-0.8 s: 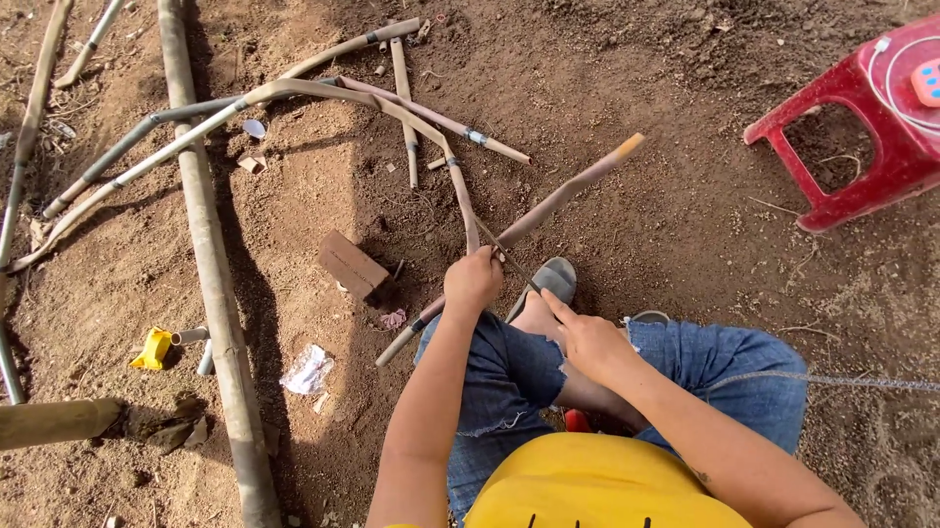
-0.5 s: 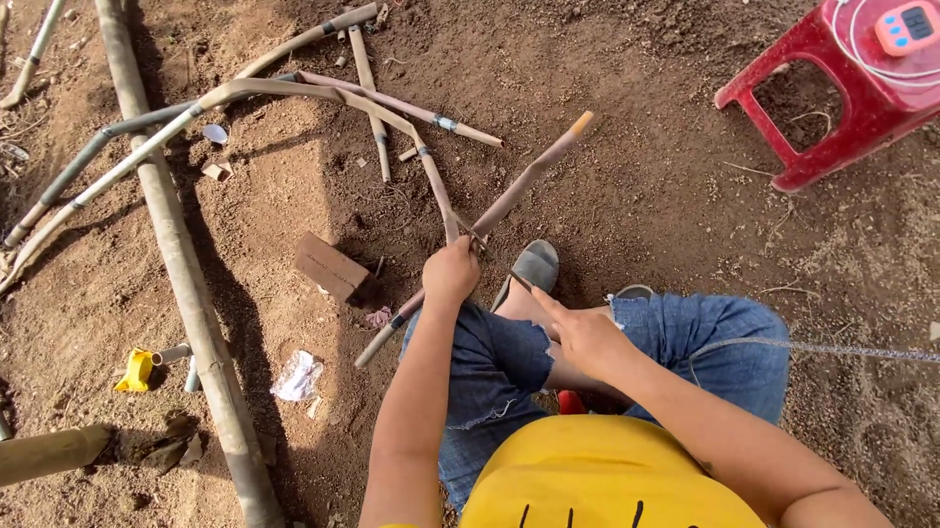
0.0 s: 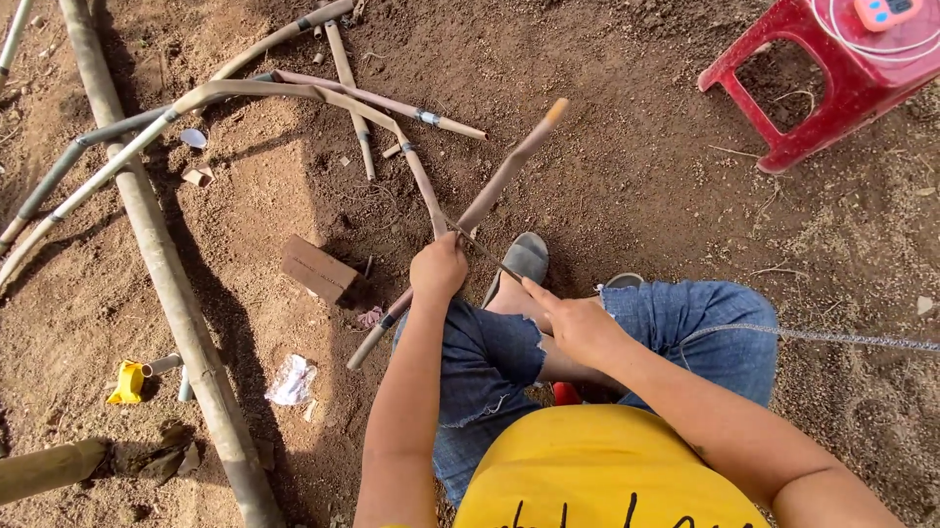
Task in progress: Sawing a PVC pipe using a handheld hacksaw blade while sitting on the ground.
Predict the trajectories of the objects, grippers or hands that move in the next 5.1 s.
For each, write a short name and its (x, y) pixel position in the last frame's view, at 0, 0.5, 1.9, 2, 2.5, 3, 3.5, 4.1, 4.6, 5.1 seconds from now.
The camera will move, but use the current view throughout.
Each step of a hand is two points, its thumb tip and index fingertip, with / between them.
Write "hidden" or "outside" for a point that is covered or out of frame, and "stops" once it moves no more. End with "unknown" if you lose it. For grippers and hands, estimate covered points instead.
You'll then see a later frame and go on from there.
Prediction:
hacksaw blade: (486, 254) (493, 261) (490, 265) (492, 264) (485, 254) (484, 247) (479, 239) stops
long bent pinkish PVC pipe: (397, 131) (407, 136) (413, 137) (408, 141) (429, 192) (437, 207) stops
left hand: (459, 246)/(457, 257) (467, 249)/(464, 258) (456, 245)/(456, 257) (458, 247)/(456, 259) (464, 251)/(466, 254) (469, 250)/(472, 252) stops

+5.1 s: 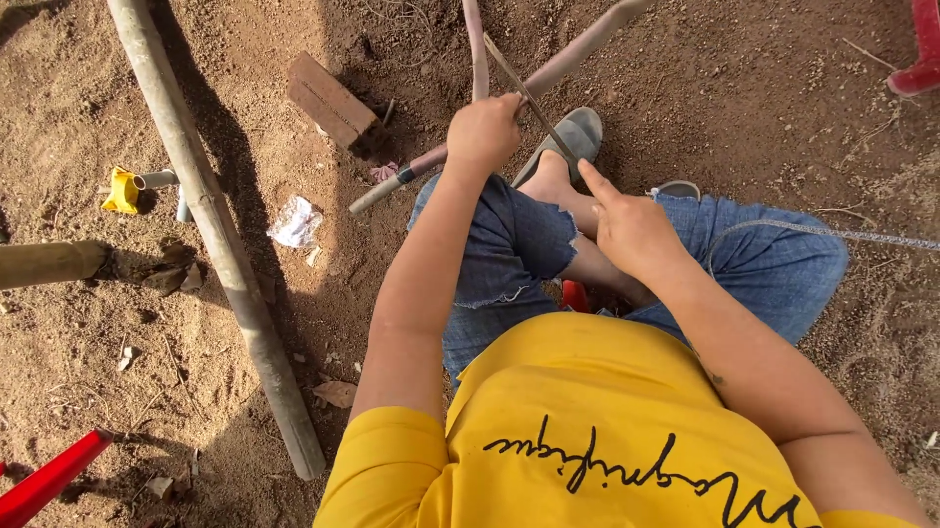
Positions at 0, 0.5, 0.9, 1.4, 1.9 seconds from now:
hacksaw blade: (530, 100) (526, 106) (532, 112) (533, 118) (530, 108)
long bent pinkish PVC pipe: (477, 47) (473, 46) outside outside outside
left hand: (509, 120)/(511, 115) (504, 115)/(506, 120) (503, 111)/(504, 110) (521, 105)/(508, 110) (533, 92)/(509, 114)

